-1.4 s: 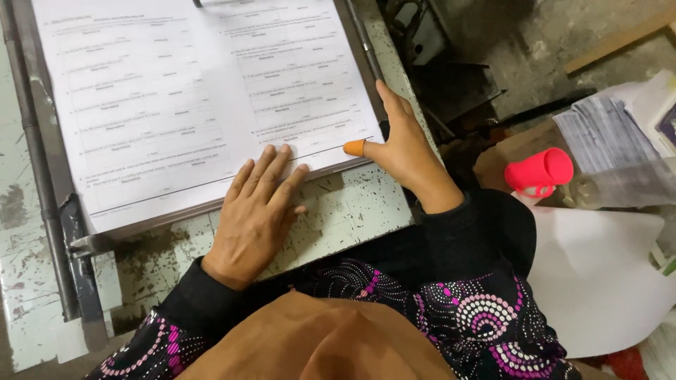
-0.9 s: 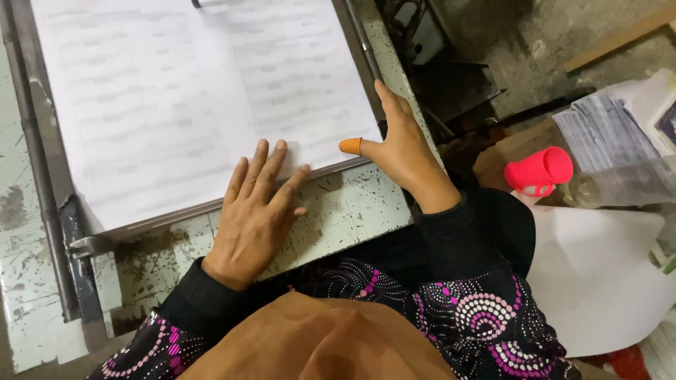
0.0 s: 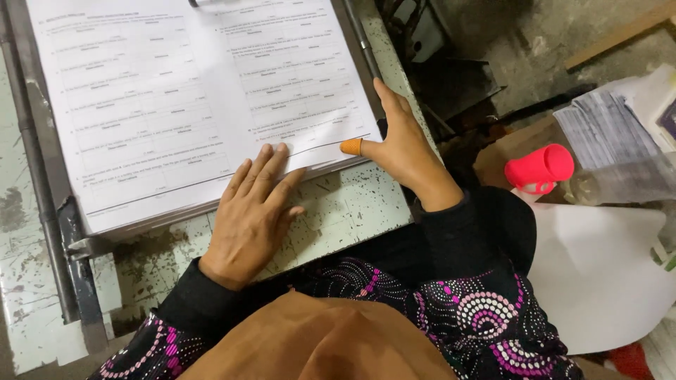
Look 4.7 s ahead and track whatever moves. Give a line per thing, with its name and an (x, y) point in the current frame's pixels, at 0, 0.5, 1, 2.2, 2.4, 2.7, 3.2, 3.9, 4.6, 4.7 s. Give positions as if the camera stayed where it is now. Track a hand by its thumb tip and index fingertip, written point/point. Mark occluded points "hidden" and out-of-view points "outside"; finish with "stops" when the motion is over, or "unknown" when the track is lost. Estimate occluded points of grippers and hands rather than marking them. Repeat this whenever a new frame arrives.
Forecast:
left hand: (306, 209)/(303, 169) (307, 210)/(305, 167) (311, 216)/(306, 168) (310, 215)/(303, 165) (311, 219)/(310, 167) stops

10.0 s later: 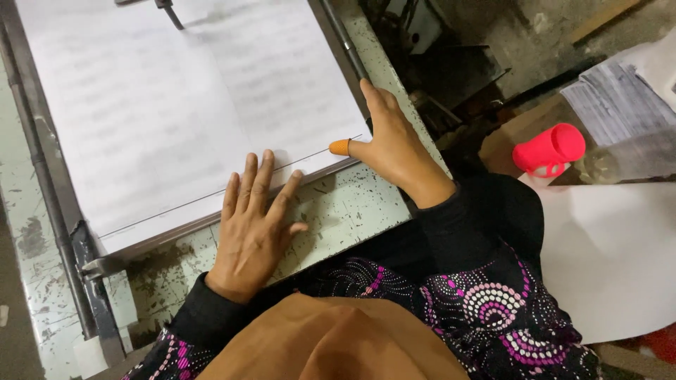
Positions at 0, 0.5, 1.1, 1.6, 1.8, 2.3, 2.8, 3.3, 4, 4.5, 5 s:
printed white paper sheets: (200, 88) (202, 86) (200, 87) (199, 88) (197, 88) (190, 83) (224, 62) (199, 58) (210, 64) (194, 72) (190, 68)
left hand: (311, 227)/(300, 172) (311, 229)/(302, 176) (311, 228)/(302, 174) (312, 230)/(306, 175) (311, 228)/(299, 174) (307, 231)/(298, 176) (332, 207)/(308, 162) (308, 203)/(281, 159) (321, 206)/(295, 167) (309, 210)/(287, 165) (308, 216)/(293, 175)
right hand: (338, 145)/(366, 81) (337, 147)/(367, 81) (333, 146)/(365, 82) (332, 146)/(365, 81) (331, 146)/(364, 82) (328, 147)/(359, 83) (359, 132)/(376, 115) (345, 123)/(370, 126) (346, 133)/(362, 115) (330, 141)/(362, 75) (329, 142)/(364, 77)

